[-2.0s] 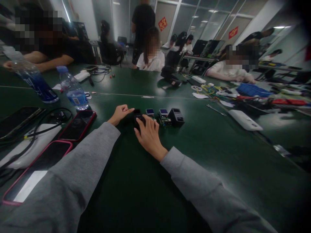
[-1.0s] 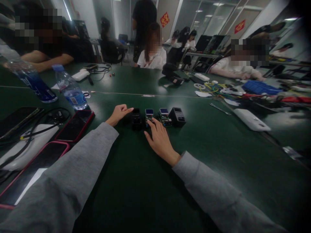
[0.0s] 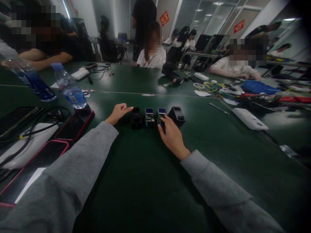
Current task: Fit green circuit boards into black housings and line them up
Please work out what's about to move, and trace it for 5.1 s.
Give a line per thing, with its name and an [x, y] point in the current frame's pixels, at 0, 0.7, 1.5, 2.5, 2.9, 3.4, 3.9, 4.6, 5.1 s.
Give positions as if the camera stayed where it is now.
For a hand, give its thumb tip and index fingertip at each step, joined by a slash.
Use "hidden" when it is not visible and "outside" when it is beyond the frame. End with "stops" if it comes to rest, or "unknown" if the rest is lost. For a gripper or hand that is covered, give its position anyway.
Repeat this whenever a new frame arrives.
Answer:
left hand: [133, 109]/[122, 111] [133, 109]/[123, 111] [133, 108]/[123, 111] [135, 110]/[124, 112] [134, 109]/[126, 113] [134, 109]/[131, 116] [132, 104]/[128, 114] stops
right hand: [159, 126]/[161, 118] [176, 118]/[179, 108] [171, 120]/[174, 114] stops

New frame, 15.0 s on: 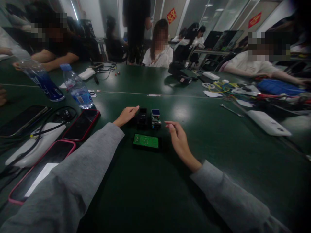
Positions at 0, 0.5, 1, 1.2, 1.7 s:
right hand: [170, 125]/[165, 123] [165, 127]/[161, 124] [164, 127]/[160, 123] [161, 129]/[160, 120] [151, 126]/[150, 115]

